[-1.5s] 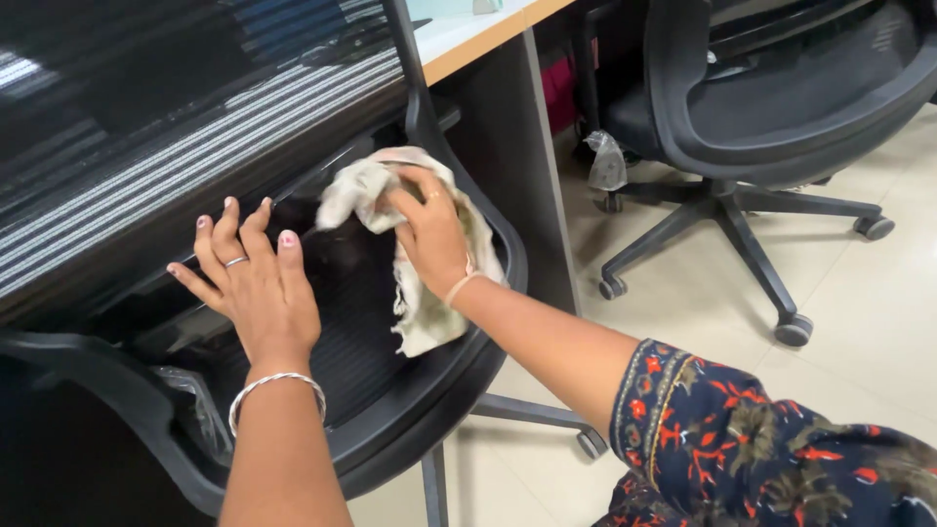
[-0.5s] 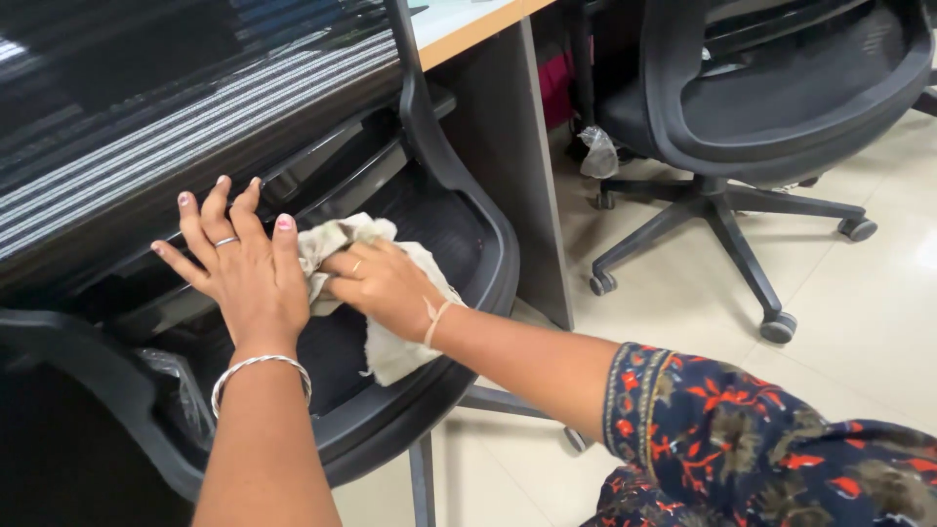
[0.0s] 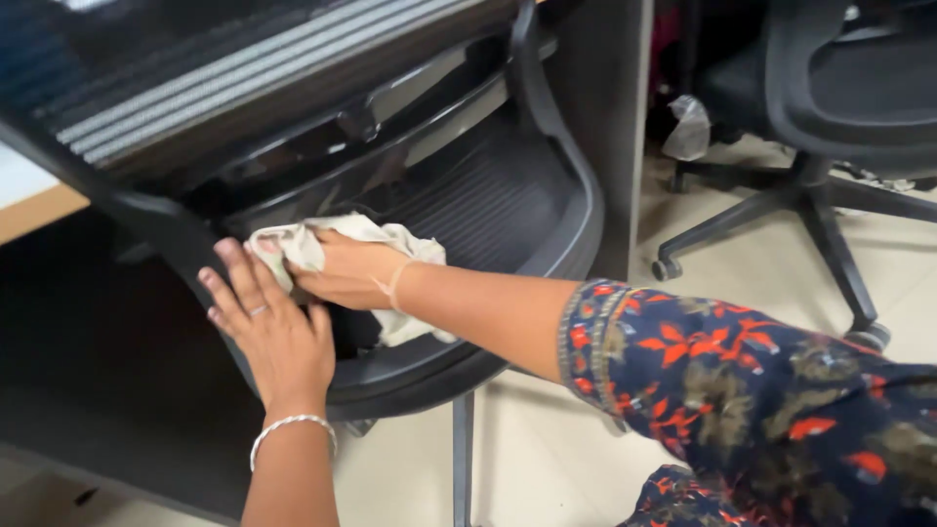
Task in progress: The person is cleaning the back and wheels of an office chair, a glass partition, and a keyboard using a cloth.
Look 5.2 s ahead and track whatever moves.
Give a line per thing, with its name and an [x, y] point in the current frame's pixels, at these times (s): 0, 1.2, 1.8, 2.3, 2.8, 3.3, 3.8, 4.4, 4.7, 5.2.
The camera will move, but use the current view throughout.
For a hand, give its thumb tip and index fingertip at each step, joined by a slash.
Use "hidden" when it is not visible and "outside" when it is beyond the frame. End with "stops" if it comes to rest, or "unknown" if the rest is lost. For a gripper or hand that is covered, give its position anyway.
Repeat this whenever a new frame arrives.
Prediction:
off-white cleaning cloth: [359, 261] [375, 267] [399, 254] [409, 237] [423, 226] [434, 286] [335, 265] [354, 297] [431, 283] [441, 293]
black mesh office chair: [373, 183] [347, 204] [340, 203] [344, 186] [343, 188] [346, 191] [367, 188] [385, 180] [375, 188] [378, 195]
left hand: [310, 293]/[252, 251] [299, 292]/[244, 248] [363, 289]/[318, 239] [376, 258]/[309, 223] [368, 262]/[330, 221] [349, 264]/[319, 224] [236, 318]/[198, 310] [192, 342]/[210, 314] [265, 317]/[224, 308] [336, 333]/[288, 313]
right hand: [324, 284]/[304, 266] [366, 338]/[352, 343] [405, 283]/[375, 306] [399, 274]/[366, 265] [412, 249]/[399, 205] [425, 326]/[403, 308] [318, 309]/[269, 290] [314, 365]/[287, 367] [411, 364]/[387, 373] [409, 378]/[384, 373]

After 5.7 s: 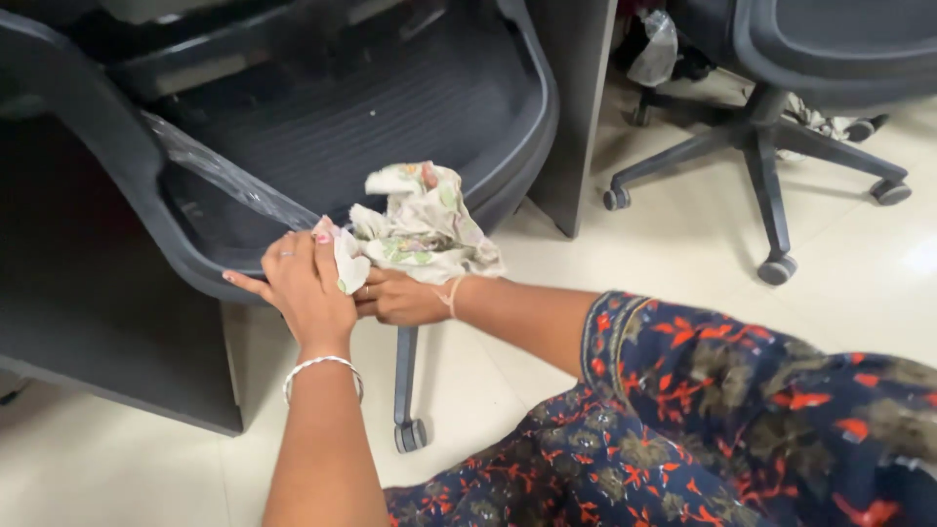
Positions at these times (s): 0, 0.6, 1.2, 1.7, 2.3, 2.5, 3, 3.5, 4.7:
off-white cleaning cloth: [413, 231] [430, 215] [454, 205] [514, 167] [533, 166] [523, 151] [523, 159] [540, 138] [537, 154]
black mesh office chair: [322, 81] [311, 90] [292, 75] [295, 85] [295, 95] [290, 84] [281, 81] [279, 74] [281, 95]
left hand: [319, 237]/[328, 235] [322, 235]/[339, 236] [316, 225]/[328, 228] [435, 179]/[417, 204] [425, 188]/[414, 217] [418, 184]/[416, 208] [471, 128]/[468, 148] [491, 152]/[474, 164] [497, 173]/[484, 176]
right hand: [377, 316]/[349, 312] [396, 291]/[374, 283] [407, 270]/[380, 245] [491, 217]/[477, 170] [514, 144]/[541, 98] [510, 102]/[537, 71] [517, 100]/[552, 62] [523, 74]/[556, 37] [524, 129]/[556, 53]

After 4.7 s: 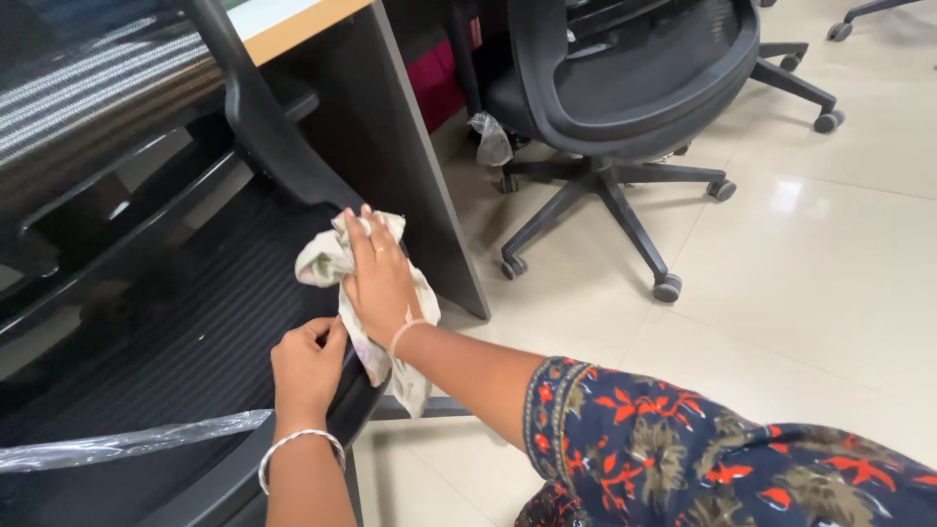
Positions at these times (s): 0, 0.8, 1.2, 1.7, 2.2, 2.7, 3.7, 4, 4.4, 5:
off-white cleaning cloth: [369, 293] [324, 273] [298, 238] [326, 263] [268, 424] [291, 429] outside outside outside outside
black mesh office chair: [132, 307] [57, 316] [80, 304] [84, 318] [156, 289] [126, 327] [64, 502] stops
left hand: [342, 317]/[338, 321] [220, 281]/[207, 161] [203, 247]/[217, 156] [227, 247]/[213, 165] [260, 370]/[252, 345] [231, 372]/[248, 362] outside outside outside outside
right hand: [352, 274]/[349, 212] [287, 235]/[298, 167] [254, 194]/[263, 125] [286, 223]/[299, 161] [281, 418]/[276, 382] [299, 443]/[290, 424] outside outside outside outside

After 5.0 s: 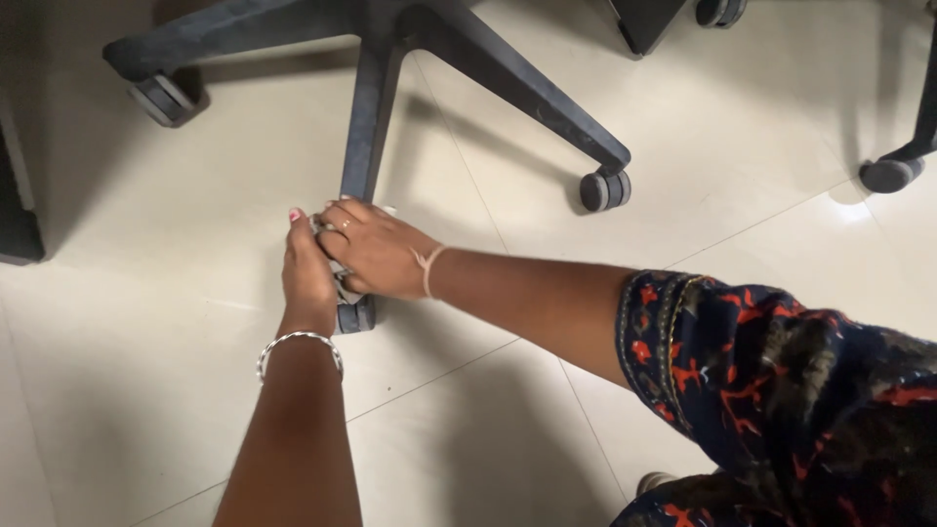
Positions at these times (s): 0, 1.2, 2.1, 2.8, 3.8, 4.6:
off-white cleaning cloth: [340, 261] [346, 191] [551, 66] [527, 93] [544, 108] [412, 69]
left hand: [292, 213]/[309, 221] [332, 198]/[306, 178] [541, 113]/[548, 32] [503, 126]/[511, 28] [485, 135]/[513, 47] [379, 171]/[348, 96]
right hand: [357, 287]/[324, 236] [381, 225]/[357, 201] [556, 119]/[557, 58] [539, 132]/[547, 79] [542, 137]/[545, 69] [374, 137]/[329, 79]

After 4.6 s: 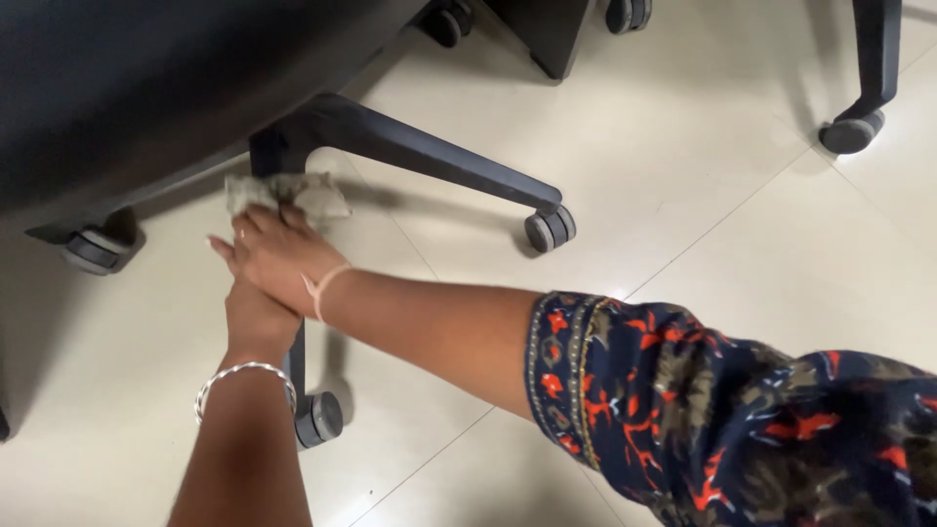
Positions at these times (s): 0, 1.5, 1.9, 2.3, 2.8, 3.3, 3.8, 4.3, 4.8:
off-white cleaning cloth: [286, 198] [106, 318] [22, 257] [163, 236] [55, 256] [24, 286] outside hidden hidden
black mesh office chair: [198, 81] outside outside outside outside outside outside hidden hidden
left hand: [304, 282]/[256, 228] outside outside outside/[26, 196] outside outside outside unknown
right hand: [269, 267]/[213, 235] [127, 323]/[82, 325] [103, 295]/outside [226, 255]/[165, 170] [59, 233]/outside [12, 258]/outside outside unknown

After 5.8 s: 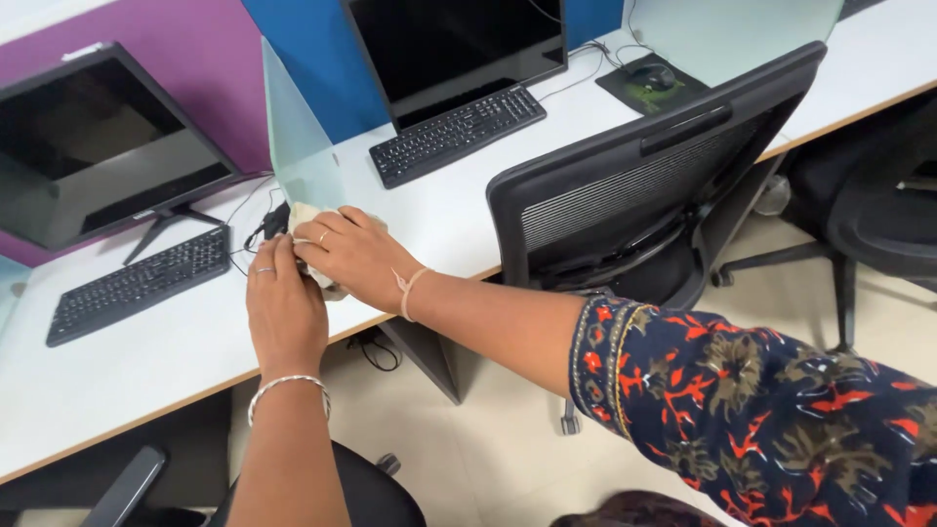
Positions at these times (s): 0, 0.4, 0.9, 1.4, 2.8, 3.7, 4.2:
off-white cleaning cloth: [319, 246] [261, 218] [265, 180] [244, 120] [293, 59] [301, 59] [285, 89]
left hand: [302, 275]/[292, 238] [257, 243]/[244, 211] [239, 176]/[252, 160] [209, 93]/[215, 91] [305, 60]/[283, 65] [308, 57]/[283, 62] [296, 84]/[272, 89]
right hand: [322, 269]/[297, 248] [271, 229]/[245, 214] [258, 171]/[252, 148] [237, 141]/[236, 107] [282, 85]/[313, 73] [305, 66]/[333, 84] [284, 137]/[293, 111]

